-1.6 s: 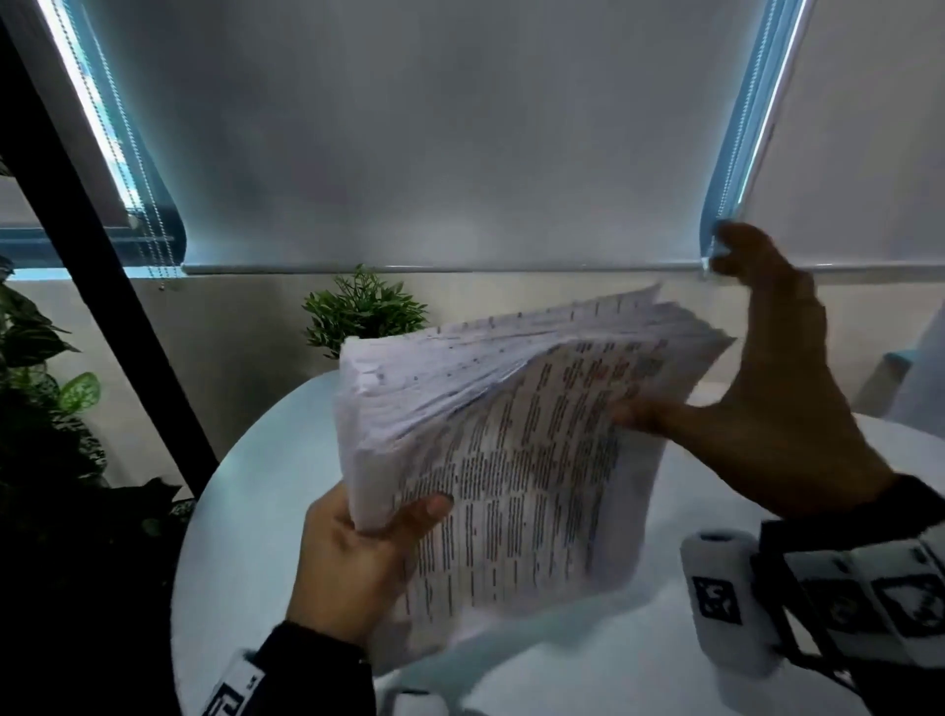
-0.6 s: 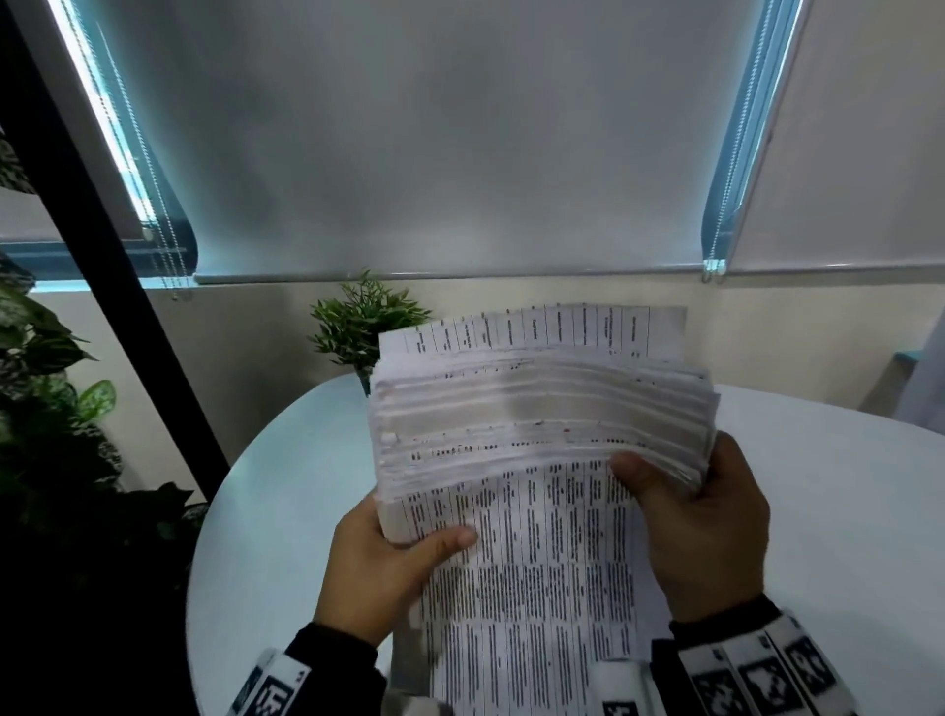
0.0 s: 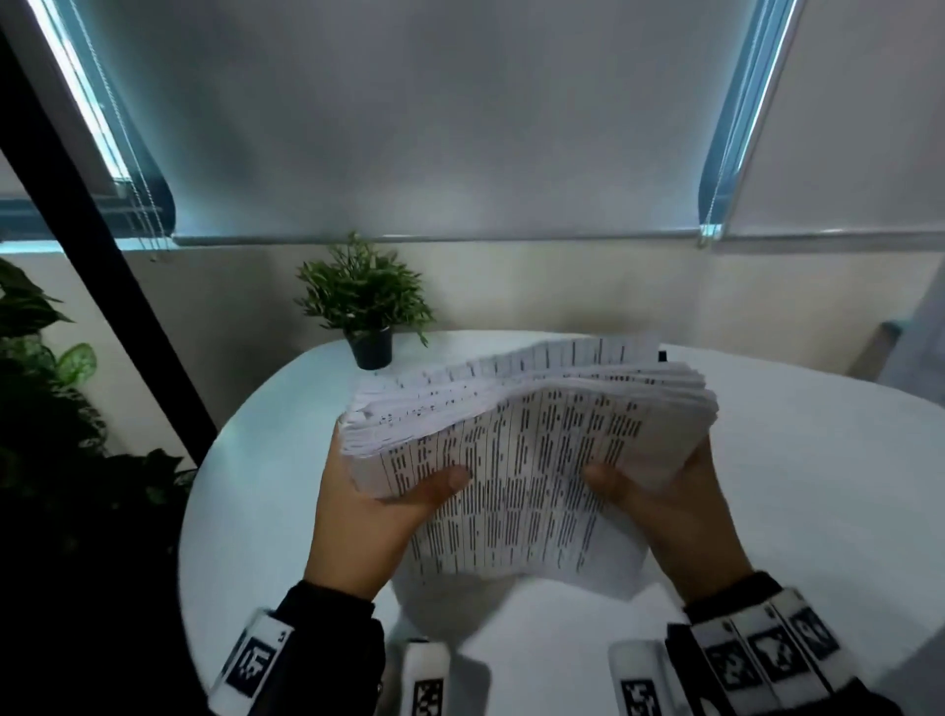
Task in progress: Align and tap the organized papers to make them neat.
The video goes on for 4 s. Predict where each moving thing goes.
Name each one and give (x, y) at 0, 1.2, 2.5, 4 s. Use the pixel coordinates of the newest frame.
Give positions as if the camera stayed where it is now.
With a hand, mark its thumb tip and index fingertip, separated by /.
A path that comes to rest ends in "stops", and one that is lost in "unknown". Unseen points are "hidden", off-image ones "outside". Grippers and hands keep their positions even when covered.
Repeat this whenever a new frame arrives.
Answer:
stack of printed papers: (524, 472) (458, 488) (538, 479) (535, 478)
left hand: (481, 481)/(415, 407) (471, 458)/(467, 418) (491, 459)/(432, 379) (499, 507)/(477, 421)
right hand: (579, 491)/(623, 397) (421, 459)/(438, 353) (607, 455)/(637, 360) (605, 395)/(617, 319)

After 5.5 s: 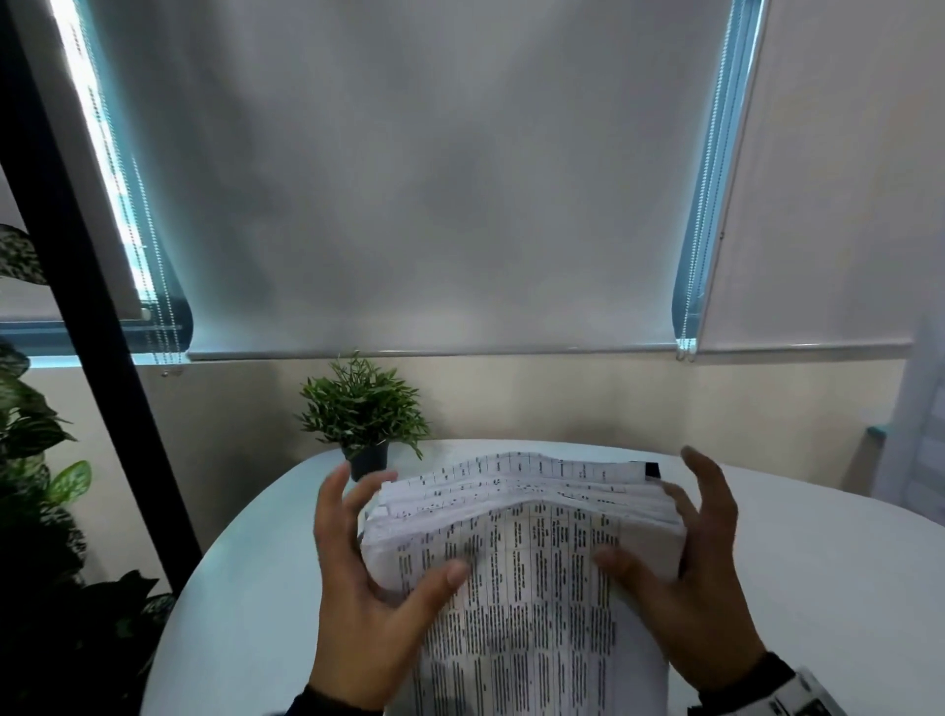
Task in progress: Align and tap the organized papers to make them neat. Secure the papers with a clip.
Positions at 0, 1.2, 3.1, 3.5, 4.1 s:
stack of printed papers: (524, 605) (517, 607) hidden (577, 596) outside
black binder clip: (651, 471) (651, 471) hidden hidden (672, 588)
left hand: (480, 594)/(368, 467) (450, 540)/(415, 507) unknown
right hand: (591, 568)/(658, 452) (567, 572)/(624, 500) unknown

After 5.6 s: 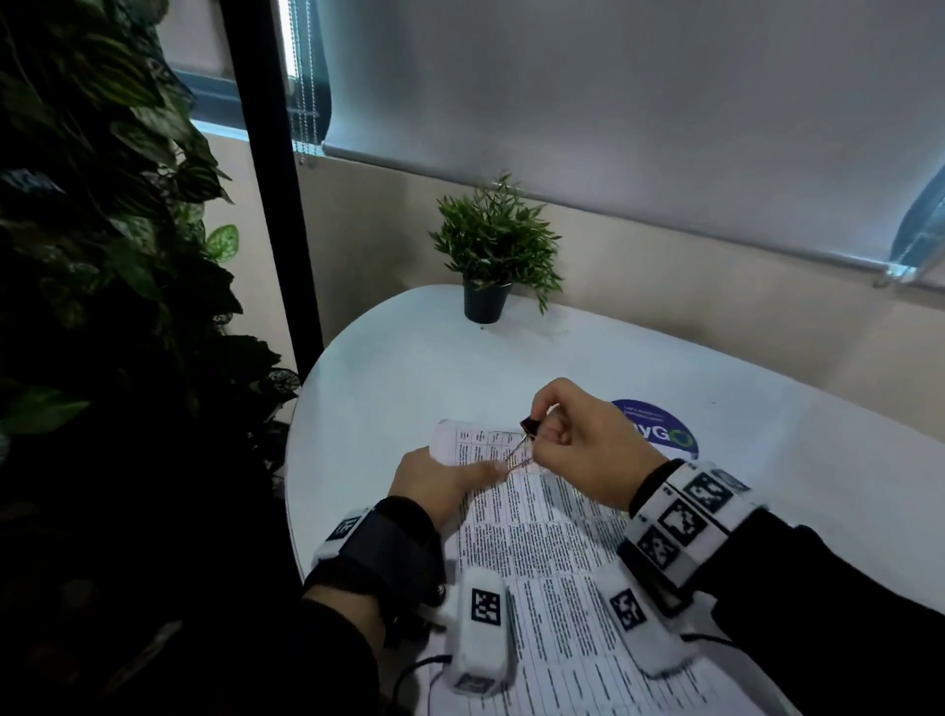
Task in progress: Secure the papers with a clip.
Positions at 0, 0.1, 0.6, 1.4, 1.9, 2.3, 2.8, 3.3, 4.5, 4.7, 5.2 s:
stack of printed papers: (546, 554) (550, 550) (551, 560) (547, 568) (562, 548) (599, 542) (647, 566) (720, 618) (758, 527) (764, 415) (743, 357)
black binder clip: (532, 428) (552, 446) (484, 478) (479, 499) (545, 445) (638, 414) (692, 428) (746, 466) (768, 346) (759, 154) (762, 159)
left hand: (507, 481)/(495, 454) (509, 473)/(496, 455) (490, 469)/(485, 463) (500, 466)/(480, 464) (508, 463)/(498, 444) (561, 440)/(551, 419) (629, 467)/(624, 432) (702, 513)/(700, 465) (722, 405)/(718, 328) (738, 219)/(658, 165) (657, 463)/(623, 414)
right hand: (540, 443)/(536, 424) (569, 436)/(568, 418) (503, 464)/(491, 451) (492, 491)/(480, 475) (557, 465)/(553, 396) (654, 440)/(644, 354) (709, 445)/(711, 405) (777, 485)/(778, 440) (927, 543)/(854, 414) (880, 641)/(796, 500) (817, 505)/(823, 459)

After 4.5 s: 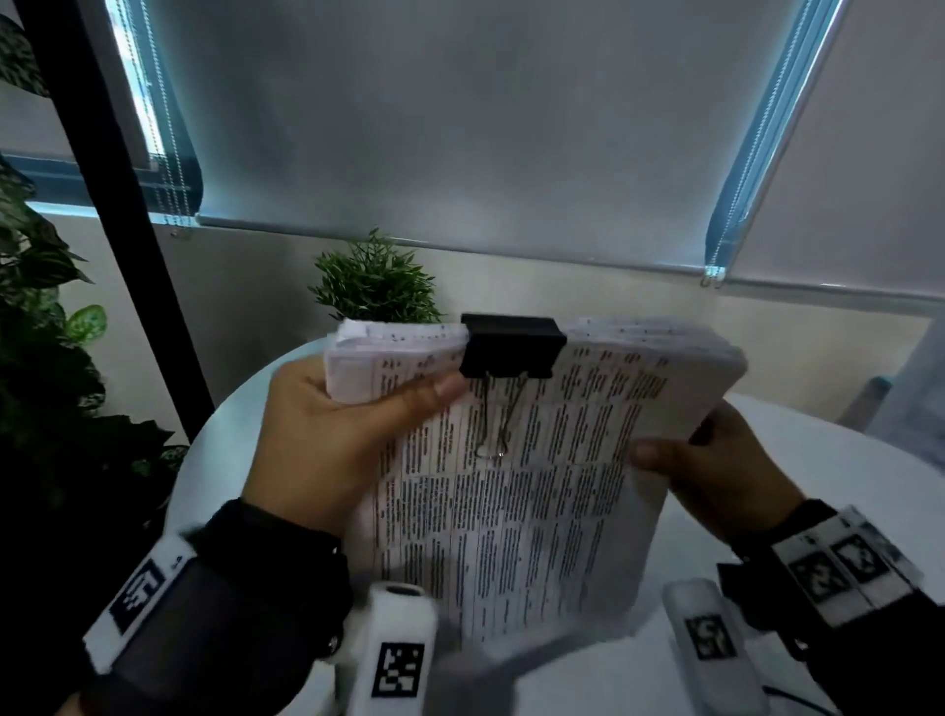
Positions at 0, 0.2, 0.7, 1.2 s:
stack of printed papers: (524, 487) (507, 399) (537, 359) (506, 422)
black binder clip: (511, 347) (455, 212) (513, 208) (493, 366)
left hand: (459, 395)/(455, 338) (406, 263)/(395, 224) (471, 456)/(455, 422) (465, 447)/(438, 452)
right hand: (642, 474)/(610, 389) (619, 555)/(583, 465) (609, 467)/(617, 430) (547, 450)/(566, 463)

